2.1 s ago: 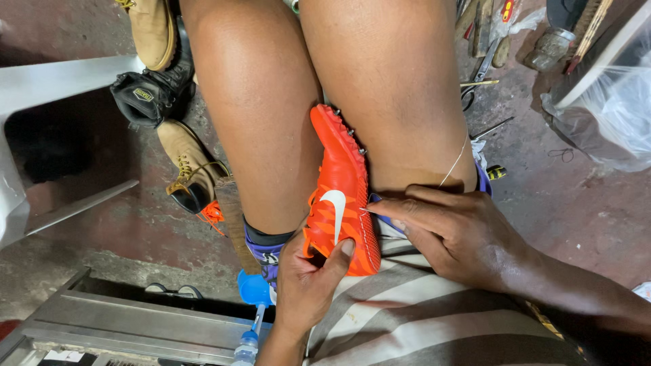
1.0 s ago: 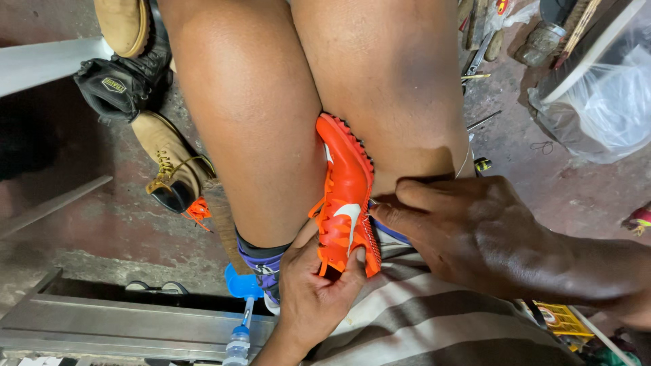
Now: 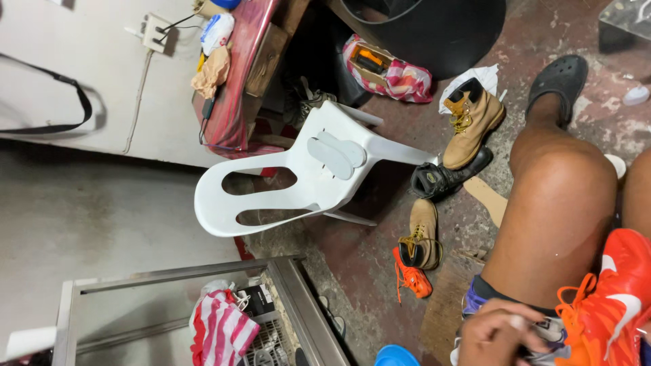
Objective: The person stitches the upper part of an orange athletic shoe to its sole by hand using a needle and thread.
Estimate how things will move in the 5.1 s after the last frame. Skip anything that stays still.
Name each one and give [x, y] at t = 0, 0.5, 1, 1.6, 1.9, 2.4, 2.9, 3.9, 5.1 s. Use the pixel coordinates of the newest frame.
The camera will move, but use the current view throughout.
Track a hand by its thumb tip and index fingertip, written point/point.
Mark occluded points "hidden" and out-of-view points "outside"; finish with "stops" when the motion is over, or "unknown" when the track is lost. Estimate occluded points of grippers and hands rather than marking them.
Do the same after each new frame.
orange spiked athletic shoe: [615, 303] [514, 247] [520, 254] [526, 249] [527, 248] [500, 243] [500, 248] [498, 245] [523, 213]
wooden-handled stitching awl: [569, 260] [584, 263] [590, 266] [596, 257] [594, 258] [534, 256] [528, 260] hidden hidden
white thread: hidden hidden hidden hidden hidden hidden hidden [627, 239] [592, 224]
left hand: [520, 325]/[532, 340] [488, 259]/[488, 233] [508, 226]/[502, 207] [513, 279]/[504, 274] [509, 267]/[510, 269] [476, 246]/[482, 245] [482, 257]/[485, 263] [490, 256]/[481, 262] [559, 233]/[559, 224]
right hand: [538, 182]/[537, 175] [555, 261]/[556, 260] [557, 266]/[562, 267] [567, 261]/[563, 264] [564, 262]/[558, 262] [539, 265]/[538, 258] [537, 275]/[523, 254] [528, 266]/[560, 266] [561, 262]/[579, 253]

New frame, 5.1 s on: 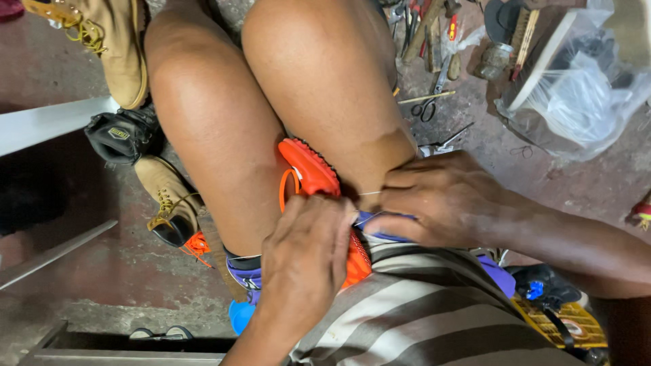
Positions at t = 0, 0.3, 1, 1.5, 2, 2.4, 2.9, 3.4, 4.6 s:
orange spiked athletic shoe: [323, 193] [321, 211] [316, 202] [315, 201] [312, 205] [324, 216] [317, 225] [327, 222] [324, 216]
wooden-handled stitching awl: hidden [390, 226] [413, 233] [399, 236] [385, 240] [374, 243] [386, 225] [380, 227] [399, 224]
white thread: [370, 193] [345, 212] [349, 251] [351, 211] [353, 184] [368, 188] [350, 213] [360, 202] [367, 193]
left hand: [353, 216]/[347, 207] [310, 236]/[301, 203] [352, 260]/[334, 196] [360, 264]/[325, 188] [360, 259]/[319, 185] [354, 275]/[317, 213] [259, 287]/[251, 268] [278, 258]/[266, 260] [311, 266]/[295, 265]
right hand: [375, 232]/[383, 209] [367, 245]/[356, 191] [380, 254]/[391, 246] [390, 183]/[398, 181] [463, 164]/[457, 149] [376, 233]/[349, 206] [382, 242]/[357, 191] [352, 257]/[352, 183] [377, 267]/[369, 165]

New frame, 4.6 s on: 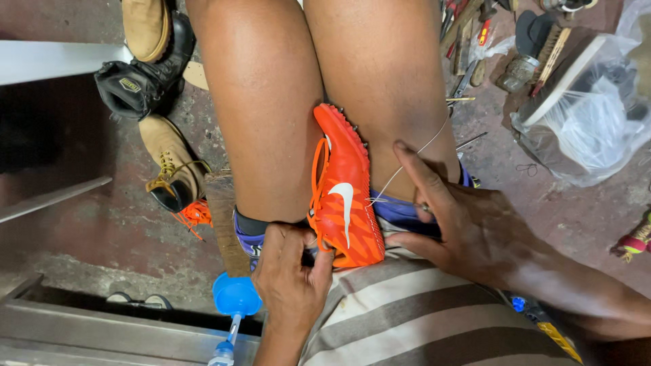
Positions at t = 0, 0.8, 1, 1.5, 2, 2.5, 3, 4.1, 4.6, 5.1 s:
orange spiked athletic shoe: [347, 189] [343, 186] [341, 187] [339, 184] [340, 181] [338, 189] [338, 187] [344, 180] [343, 183] [379, 217]
wooden-handled stitching awl: [425, 206] [395, 201] [433, 186] [349, 215] [374, 207] [395, 199] [389, 206] [367, 189] [403, 195] [440, 201]
white thread: [399, 171] [423, 152] [393, 186] [391, 139] [420, 117] [422, 159] [438, 136] [438, 136] [438, 136] hidden
left hand: [326, 239]/[310, 235] [325, 240]/[312, 239] [324, 232]/[318, 230] [333, 236]/[319, 247] [360, 228]/[350, 216] [347, 237]/[349, 221] [348, 234]/[348, 216] [358, 230]/[352, 214] [359, 228]/[351, 216] [224, 271]/[212, 252]
right hand: [395, 248]/[403, 142] [379, 219]/[394, 201] [395, 196]/[405, 195] [336, 202]/[351, 204] [371, 181]/[380, 190] [415, 208]/[398, 190] [398, 212]/[374, 188] [400, 208]/[373, 187] [380, 209]/[363, 178] [412, 212]/[402, 206]

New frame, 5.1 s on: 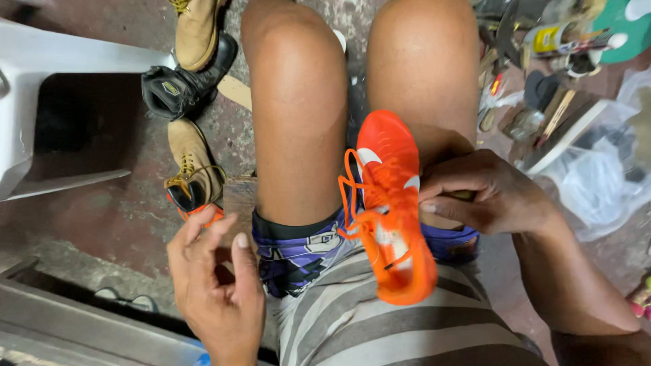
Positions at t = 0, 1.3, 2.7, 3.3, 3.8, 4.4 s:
orange spiked athletic shoe: [395, 206] [412, 202] [366, 191] [369, 189] [365, 189] [371, 179]
wooden-handled stitching awl: [453, 196] [462, 177] [392, 200] hidden hidden hidden
white thread: hidden hidden [461, 146] [448, 155] [446, 150] [462, 150]
left hand: [246, 238]/[238, 219] [365, 291]/[353, 275] [351, 210]/[359, 214] [358, 210]/[364, 209] [351, 214]/[361, 211] [330, 214]/[331, 196]
right hand: [425, 206]/[417, 200] [433, 203]/[440, 196] [412, 206]/[398, 197] [414, 212]/[395, 191] [392, 210]/[419, 198] [420, 207]/[414, 187]

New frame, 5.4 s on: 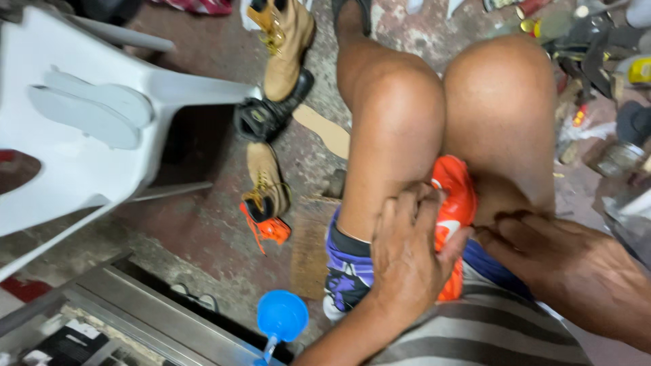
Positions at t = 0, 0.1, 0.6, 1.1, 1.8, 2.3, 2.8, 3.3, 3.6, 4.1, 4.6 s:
orange spiked athletic shoe: [453, 219] [446, 218] [422, 219] [419, 202] [416, 201] [422, 217] [434, 200] [423, 200] [421, 197] [414, 221] [414, 219]
wooden-handled stitching awl: hidden hidden [530, 248] [503, 245] [499, 253] [497, 258] [485, 249] [483, 248] [483, 247] [481, 246] [464, 241]
white thread: hidden hidden [481, 219] [498, 206] [488, 207] [520, 211] [497, 242] [478, 206] [493, 202] [460, 214] [459, 214]
left hand: [464, 234]/[440, 189] [459, 230]/[436, 188] [451, 219]/[428, 177] [484, 236]/[485, 219] [464, 238]/[465, 229] [438, 243]/[439, 211] [484, 270]/[483, 193] [476, 266]/[466, 182] [472, 258]/[460, 174] [351, 254]/[356, 224] [370, 245]/[360, 251]
right hand: [523, 266]/[479, 231] [518, 266]/[478, 237] [529, 259]/[509, 248] [518, 259]/[500, 246] [523, 270]/[500, 241] [482, 273]/[475, 259] [475, 262]/[471, 240] [539, 232]/[529, 214] [499, 253]/[489, 218] [464, 265]/[459, 209] [419, 258]/[447, 195]

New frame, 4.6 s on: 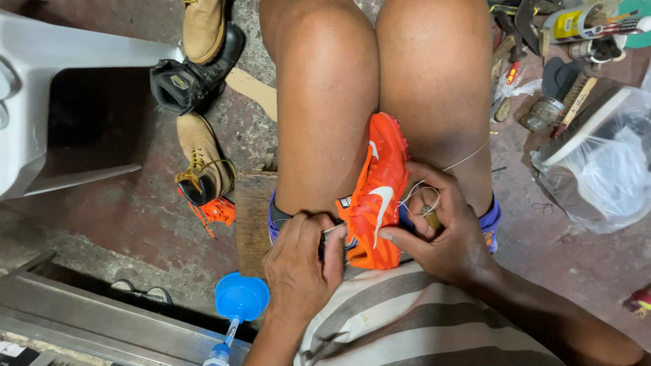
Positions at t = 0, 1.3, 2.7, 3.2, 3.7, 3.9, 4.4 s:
wooden-handled stitching awl: [430, 216] [417, 204] [419, 200] [427, 206] [435, 213] [430, 210] [412, 196]
white thread: [425, 188] [447, 179] [443, 160] [451, 168] [458, 172] stops
left hand: [333, 227]/[323, 234] [350, 226]/[338, 242] [359, 244]/[344, 251] [387, 229]/[377, 226] [370, 229]/[376, 221] [370, 229]/[377, 219] [382, 227]/[379, 218]
right hand: [386, 235]/[412, 168] [386, 241]/[415, 196] [392, 198]/[405, 205] [527, 161]/[502, 162] [442, 218]/[424, 191] [439, 219]/[421, 189] [434, 218]/[418, 188]

